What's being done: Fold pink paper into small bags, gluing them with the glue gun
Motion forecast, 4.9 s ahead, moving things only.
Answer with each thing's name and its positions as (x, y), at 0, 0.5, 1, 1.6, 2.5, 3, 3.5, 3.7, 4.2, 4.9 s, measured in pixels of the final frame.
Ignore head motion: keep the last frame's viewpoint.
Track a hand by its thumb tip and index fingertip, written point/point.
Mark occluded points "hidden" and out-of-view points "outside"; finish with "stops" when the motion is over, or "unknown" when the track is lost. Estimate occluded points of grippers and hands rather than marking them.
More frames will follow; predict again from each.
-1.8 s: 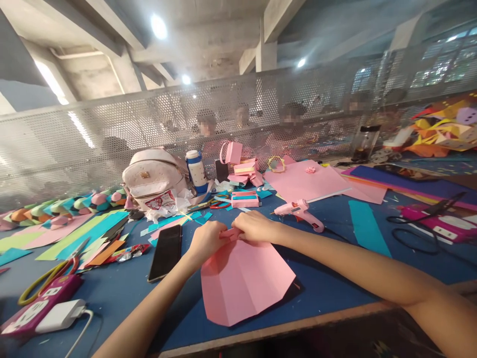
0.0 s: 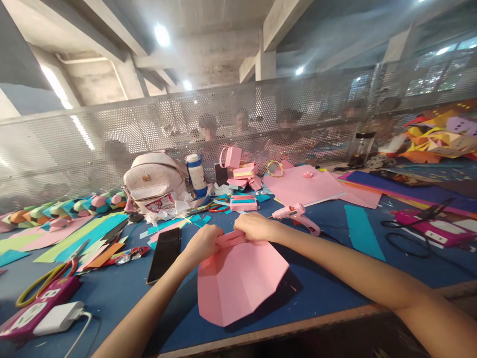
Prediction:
creased pink paper sheet: (238, 276) (240, 287) (252, 263) (251, 271) (246, 280) (236, 268) (251, 271) (250, 275) stops
pink hot glue gun: (296, 214) (296, 214) (296, 214) (295, 212) hidden hidden (268, 216) (248, 245) (236, 236) (233, 238)
left hand: (214, 243)/(218, 247) (222, 247)/(217, 248) (222, 247)/(216, 246) (223, 243)/(219, 245) (226, 245)/(218, 243) (216, 235)/(211, 236) (221, 240)/(216, 238) (220, 243)/(219, 244) (217, 243)/(213, 248) (212, 246)/(209, 250)
right hand: (247, 237)/(242, 235) (233, 244)/(234, 239) (289, 236)/(296, 246) (292, 222)/(292, 222) unknown

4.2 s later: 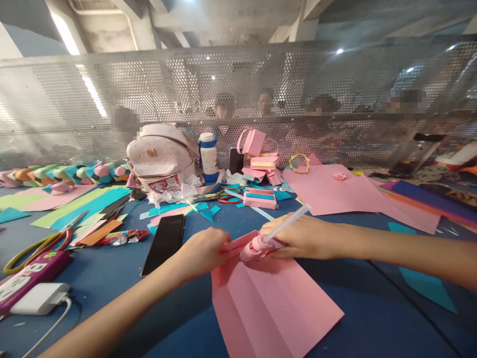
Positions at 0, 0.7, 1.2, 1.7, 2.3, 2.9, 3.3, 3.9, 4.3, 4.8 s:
pink hot glue gun: (258, 248) (253, 248) (250, 250) (250, 253) (254, 256) (264, 246) (267, 246) (266, 244) (265, 239) (267, 237)
left hand: (228, 247)/(223, 252) (222, 250)/(218, 254) (223, 252)/(215, 257) (224, 252)/(215, 256) (221, 254)/(210, 254) (234, 252)/(215, 258) (233, 252)/(214, 258) (234, 252)/(213, 256) (232, 253)/(214, 256) (225, 254)/(218, 261)
right hand: (264, 255)/(276, 251) (260, 258)/(274, 253) (255, 260)/(268, 255) (255, 263)/(267, 257) (263, 265)/(272, 259) (271, 252)/(292, 250) (273, 251)/(295, 248) (273, 250)/(295, 248) (272, 249)/(296, 244) (271, 242)/(295, 243)

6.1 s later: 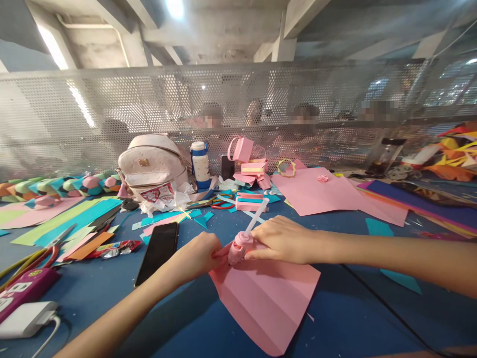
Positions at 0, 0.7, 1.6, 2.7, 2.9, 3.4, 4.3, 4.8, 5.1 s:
creased pink paper sheet: (266, 290) (268, 293) (264, 290) (262, 299) (261, 302) (258, 303) (255, 312) (256, 314) (254, 316)
pink hot glue gun: (241, 247) (237, 252) (262, 239) (332, 214) (323, 217) stops
left hand: (221, 256)/(208, 259) (218, 261)/(208, 263) (216, 258)/(205, 261) (225, 252)/(215, 262) (226, 251)/(222, 261) (227, 252)/(230, 255) (233, 250)/(232, 255) (220, 253)/(230, 253) (227, 250)/(227, 258)
right hand: (244, 256)/(265, 251) (241, 265)/(256, 257) (266, 242)/(286, 245) (324, 220)/(322, 228) (321, 223)/(316, 229) (334, 237)/(327, 231) (257, 252)/(252, 249) (254, 247)/(250, 245) (250, 251)/(247, 250)

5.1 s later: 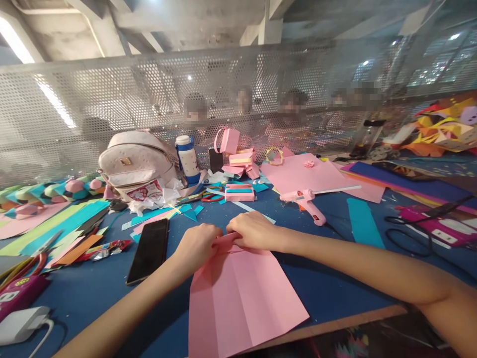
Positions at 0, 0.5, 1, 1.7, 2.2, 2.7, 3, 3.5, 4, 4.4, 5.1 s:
creased pink paper sheet: (241, 296) (240, 297) (241, 296) (241, 297) (241, 296) (241, 297) (238, 296) (235, 299) (228, 302) (225, 300) (224, 304)
left hand: (214, 240)/(215, 247) (210, 241)/(214, 247) (208, 243)/(216, 246) (208, 243)/(219, 242) (211, 242)/(217, 245) (206, 242)/(214, 246) (208, 241)/(211, 246) (216, 241)/(218, 249) (212, 238)/(212, 249) (216, 257)/(221, 266) (214, 259)/(220, 260)
right hand: (237, 239)/(235, 238) (244, 248)/(242, 254) (245, 250)/(244, 255) (254, 247)/(253, 253) (237, 257)/(233, 257) (235, 252)/(230, 256) (230, 243)/(227, 239) (235, 244)/(236, 242) (235, 244)/(234, 243) stops

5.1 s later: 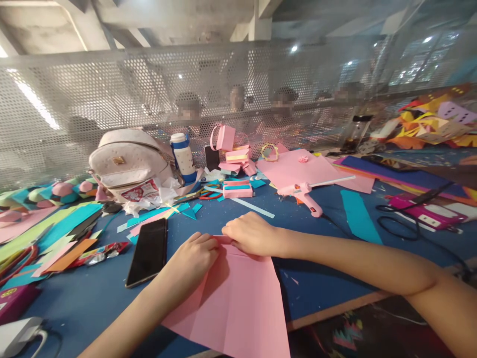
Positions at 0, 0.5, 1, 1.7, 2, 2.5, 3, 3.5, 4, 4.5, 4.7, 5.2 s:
left hand: (217, 254)/(223, 255) (211, 251)/(227, 253) (213, 251)/(226, 255) (214, 252)/(228, 255) (213, 253)/(228, 255) (217, 255)/(232, 253) (231, 263)/(241, 256) (239, 267)/(245, 258) (247, 274)/(260, 256) (255, 289)/(262, 266) (257, 290)/(263, 276) (266, 288)/(263, 264)

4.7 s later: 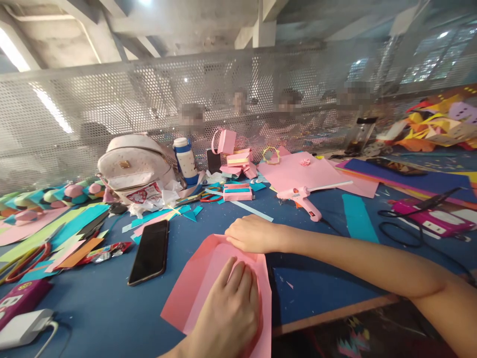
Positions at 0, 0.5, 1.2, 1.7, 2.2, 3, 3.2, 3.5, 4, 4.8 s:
creased pink paper sheet: (221, 298) (221, 298) (222, 298) (222, 290) (221, 278) (220, 284) stops
left hand: (250, 292)/(257, 278) (258, 289)/(256, 266) (257, 286)/(253, 261) (246, 281)/(250, 274) (247, 281)/(252, 264) (245, 285)/(249, 273) (247, 287)/(249, 277) (246, 286)/(250, 276) (245, 287)/(250, 275) (246, 287)/(251, 271)
right hand: (231, 236)/(237, 243) (233, 236)/(237, 243) (231, 237)/(237, 243) (239, 234)/(242, 240) (227, 229)/(225, 225) (235, 245)/(236, 245) (236, 246)/(235, 246) (233, 246)/(232, 246) (236, 250)/(235, 246) (244, 248)/(239, 244)

